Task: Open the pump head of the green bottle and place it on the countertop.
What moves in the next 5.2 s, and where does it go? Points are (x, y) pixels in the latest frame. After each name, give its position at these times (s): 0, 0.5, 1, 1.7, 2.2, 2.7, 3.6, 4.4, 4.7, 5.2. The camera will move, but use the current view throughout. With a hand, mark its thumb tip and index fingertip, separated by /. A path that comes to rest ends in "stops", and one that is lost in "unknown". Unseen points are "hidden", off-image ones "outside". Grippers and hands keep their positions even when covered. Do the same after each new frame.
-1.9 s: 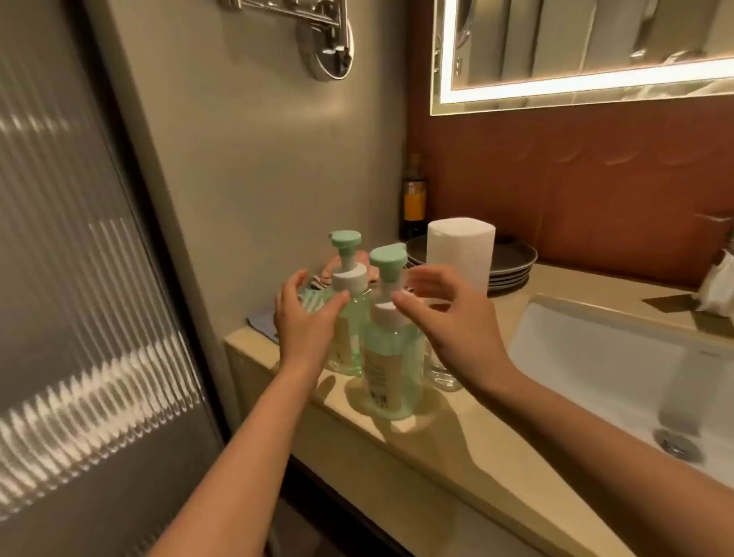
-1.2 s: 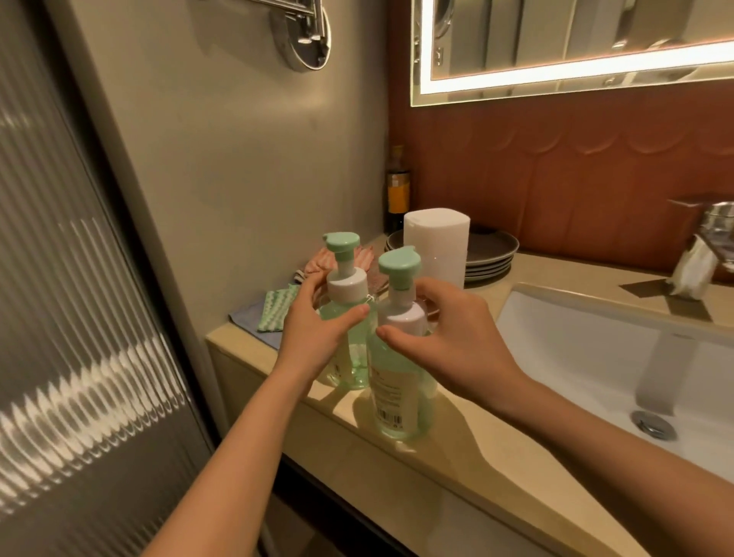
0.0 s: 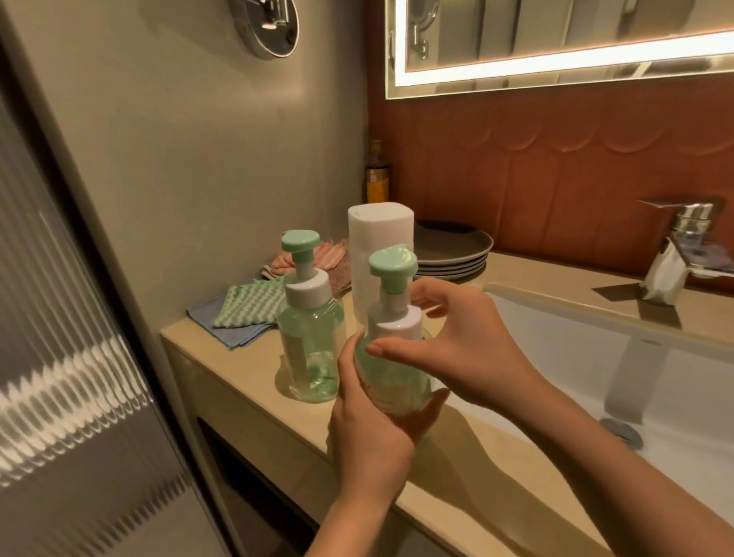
green and white pump head: (393, 291) (397, 293) (398, 294) (400, 290) (401, 291) (401, 290) (447, 248) (502, 258) (498, 284) (430, 297)
left hand: (452, 396)/(368, 326) (453, 405)/(364, 331) (457, 396)/(375, 333) (458, 401)/(378, 331) (457, 402)/(380, 334) (459, 402)/(382, 335) (461, 404)/(383, 337) (462, 402)/(385, 347) (454, 402)/(375, 341) (456, 410)/(373, 336)
right hand: (360, 343)/(376, 299) (339, 338)/(383, 295) (343, 348)/(364, 279) (363, 340)/(384, 261) (367, 344)/(383, 260) (369, 339)/(399, 253) (401, 274)/(444, 181) (512, 240)/(510, 252) (514, 278)/(507, 295) (431, 289)/(436, 288)

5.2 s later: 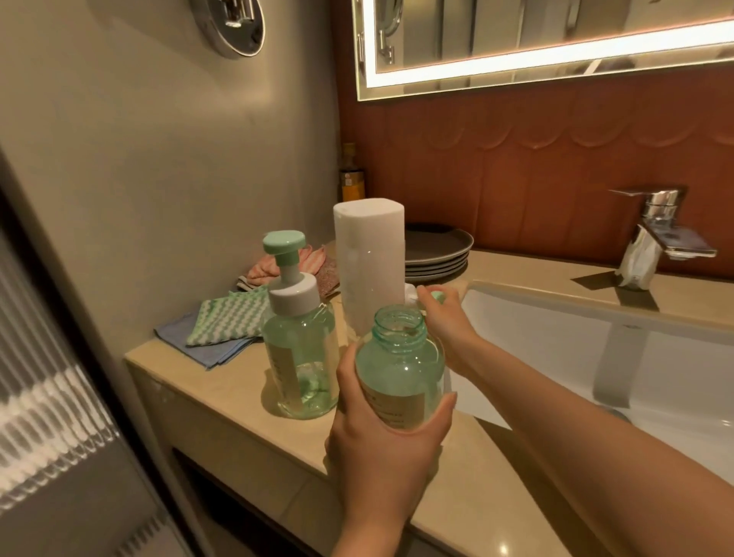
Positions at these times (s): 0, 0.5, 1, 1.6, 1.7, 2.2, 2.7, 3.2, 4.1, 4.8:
green translucent bottle: (400, 382) (400, 382) (401, 383) (403, 392) (398, 395) (384, 388) (377, 385) stops
green and white pump head: (420, 296) (412, 307) (422, 320) stops
green translucent bottle: (302, 362) (302, 362) (302, 362) (302, 362) (302, 362) (301, 353) (265, 340) (448, 401) (433, 419) (477, 407)
green and white pump head: (289, 272) (289, 272) (289, 272) (289, 272) (289, 272) (288, 272) (210, 222) (464, 247) (435, 327) (480, 307)
left hand: (466, 411)/(370, 340) (460, 405)/(362, 338) (464, 403)/(372, 343) (459, 409)/(350, 331) (392, 395)/(321, 340) (343, 346)/(268, 287) (316, 324)/(218, 264) (579, 433)/(443, 283) (508, 415)/(425, 369) (561, 438)/(435, 336)
right hand: (420, 288)/(424, 288) (394, 307)/(403, 279) (464, 213)/(445, 219) (387, 374)/(384, 295) (376, 372)/(382, 289) (354, 386)/(374, 258) (392, 313)/(386, 277) (493, 274)/(452, 240) (480, 387)/(425, 326) (443, 372)/(437, 314)

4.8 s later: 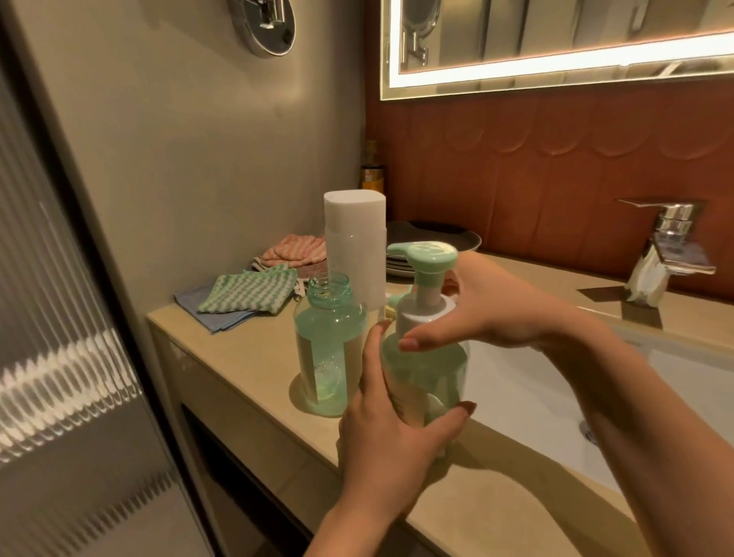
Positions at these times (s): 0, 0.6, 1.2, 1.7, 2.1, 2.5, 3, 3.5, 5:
green and white pump head: (428, 289) (425, 289) (430, 288) (428, 288) (428, 287) (425, 288) (426, 287) (426, 287) (432, 254)
right hand: (389, 344)/(390, 293) (395, 345)/(398, 302) (403, 349)/(376, 263) (451, 328)/(415, 267) (414, 341)/(404, 258) (432, 338)/(408, 262) (447, 325)/(427, 246) (389, 354)/(375, 295) (430, 211)/(401, 180)

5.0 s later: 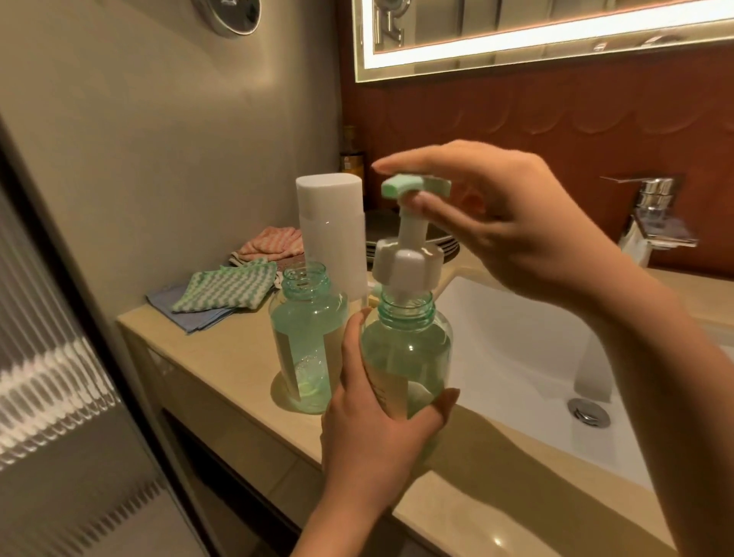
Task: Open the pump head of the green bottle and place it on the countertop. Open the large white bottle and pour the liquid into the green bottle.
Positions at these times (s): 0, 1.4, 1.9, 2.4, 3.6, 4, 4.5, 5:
green translucent bottle: (406, 365) (408, 360) (407, 362) (404, 361) (392, 363) (393, 366) (389, 381) (389, 381)
green and white pump head: (411, 235) (439, 262) (406, 275) (370, 288) stops
large white translucent bottle: (336, 250) (336, 250) (336, 250) (336, 250) (419, 210) (551, 287) (548, 408) (530, 385)
white oval bottle cap: (330, 194) (330, 194) (330, 194) (330, 194) (448, 91) (584, 139) (583, 257) (572, 257)
left hand: (472, 404)/(367, 299) (468, 405)/(365, 299) (462, 406)/(356, 305) (459, 403)/(349, 305) (450, 390)/(343, 305) (464, 400)/(320, 298) (496, 455)/(377, 337) (594, 479)/(472, 353)
right hand: (406, 188)/(374, 157) (462, 256)/(452, 262) unknown

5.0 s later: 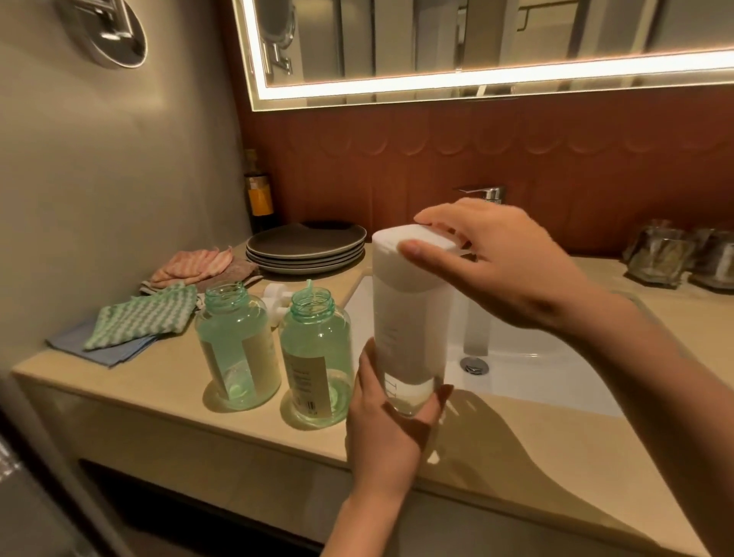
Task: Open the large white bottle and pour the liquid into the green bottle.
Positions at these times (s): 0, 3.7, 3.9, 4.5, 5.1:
white oval bottle cap: (413, 253) (420, 231) (474, 257) (467, 419) (460, 421)
left hand: (454, 389)/(375, 329) (453, 396)/(381, 340) (450, 405)/(379, 341) (433, 434)/(373, 372) (361, 370)/(277, 327)
right hand: (394, 236)/(409, 228) (381, 244)/(388, 211) (455, 289)/(439, 225) (449, 444)/(430, 362) (353, 365)/(423, 267)

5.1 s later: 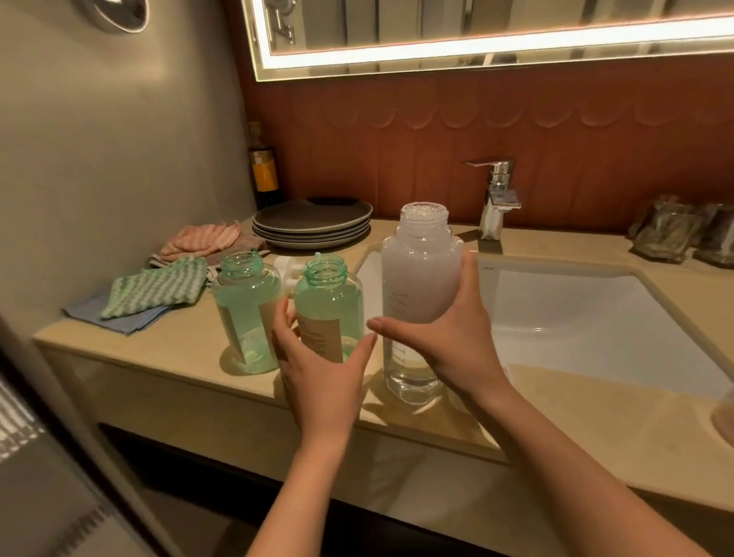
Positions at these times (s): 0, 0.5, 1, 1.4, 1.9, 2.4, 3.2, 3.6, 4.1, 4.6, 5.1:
green translucent bottle: (328, 318) (345, 319) stops
large white translucent bottle: (420, 304) (401, 223) (376, 205) (378, 227) (379, 235) (380, 236) (382, 233) (383, 231) stops
left hand: (373, 335)/(292, 293) (382, 340)/(315, 302) (382, 348)/(315, 299) (385, 349)/(319, 302) (385, 350)/(316, 304) (387, 350)/(317, 304) (385, 355)/(311, 301) (389, 355)/(305, 299) stops
right hand: (368, 327)/(436, 234) (367, 252)/(404, 157) (356, 237)/(375, 162) (368, 261)/(369, 186) (377, 266)/(363, 194) (377, 266)/(362, 198) (381, 262)/(362, 196) (381, 259)/(363, 195) (379, 252)/(363, 192) stops

